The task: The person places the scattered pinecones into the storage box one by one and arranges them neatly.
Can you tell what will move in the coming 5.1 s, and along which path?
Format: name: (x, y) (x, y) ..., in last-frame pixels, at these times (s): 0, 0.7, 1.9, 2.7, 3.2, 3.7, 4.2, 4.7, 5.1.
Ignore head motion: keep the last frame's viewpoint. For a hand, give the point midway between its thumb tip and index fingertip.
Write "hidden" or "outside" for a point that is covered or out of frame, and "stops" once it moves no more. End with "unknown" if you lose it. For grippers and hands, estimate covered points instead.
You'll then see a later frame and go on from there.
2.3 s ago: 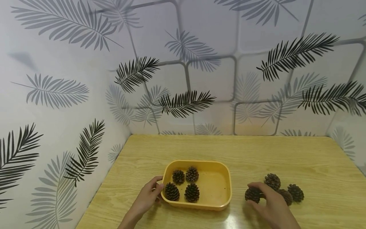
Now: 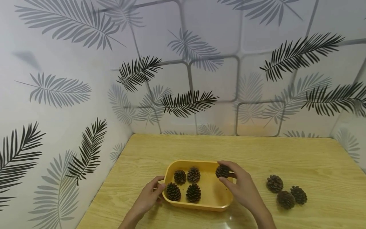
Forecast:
small dark pinecone: (223, 172) (216, 169) (208, 170) (208, 173) (206, 176) stops
right hand: (216, 165) (210, 164) (203, 165) stops

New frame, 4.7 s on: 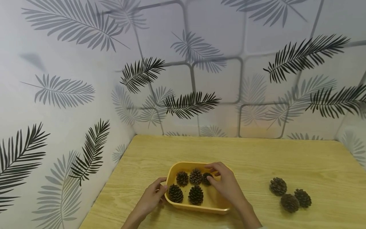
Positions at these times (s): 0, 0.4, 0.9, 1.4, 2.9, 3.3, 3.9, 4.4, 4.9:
right hand: (205, 168) (206, 169) (209, 171) (217, 172) (250, 183) (268, 184) (278, 189) (280, 192) (276, 193)

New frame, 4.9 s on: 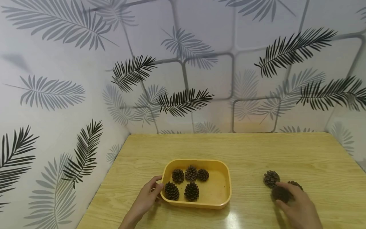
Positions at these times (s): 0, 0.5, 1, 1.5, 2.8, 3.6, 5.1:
round brown pinecone: (281, 194) (277, 195) (277, 192) (272, 185) (258, 181) (247, 180) (226, 183)
right hand: (269, 186) (267, 187) (267, 185) (262, 179) (250, 171) (240, 170) (220, 174)

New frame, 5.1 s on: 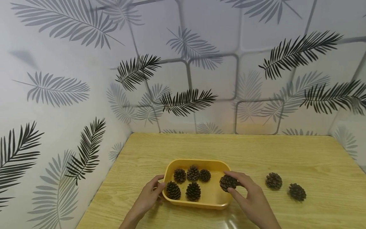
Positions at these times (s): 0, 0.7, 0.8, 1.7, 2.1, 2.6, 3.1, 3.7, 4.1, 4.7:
round brown pinecone: (229, 183) (218, 185) (217, 186) (208, 188) (208, 188) (208, 191) (207, 192) (208, 192) (208, 193) (207, 196)
right hand: (222, 174) (213, 177) (211, 177) (202, 179) (202, 181) (202, 183) (201, 185) stops

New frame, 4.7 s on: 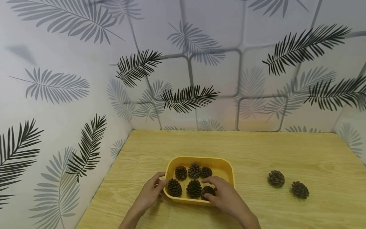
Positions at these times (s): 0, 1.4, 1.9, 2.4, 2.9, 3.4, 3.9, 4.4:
right hand: (201, 183) (212, 175) (218, 173) (224, 173) (233, 170) (248, 167) (261, 166) (265, 167)

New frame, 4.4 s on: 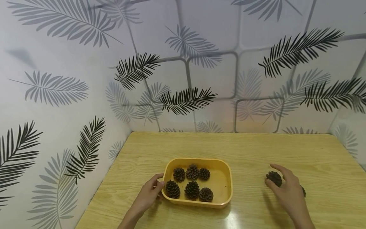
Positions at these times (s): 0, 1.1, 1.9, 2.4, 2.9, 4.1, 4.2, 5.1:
brown pinecone with pale tips: (274, 179) (273, 179) (269, 184) (267, 186) (268, 184) (255, 175) (254, 175) (235, 174)
right hand: (262, 168) (260, 171) (257, 174) (255, 175) (255, 174) (246, 166) (244, 166) (227, 166)

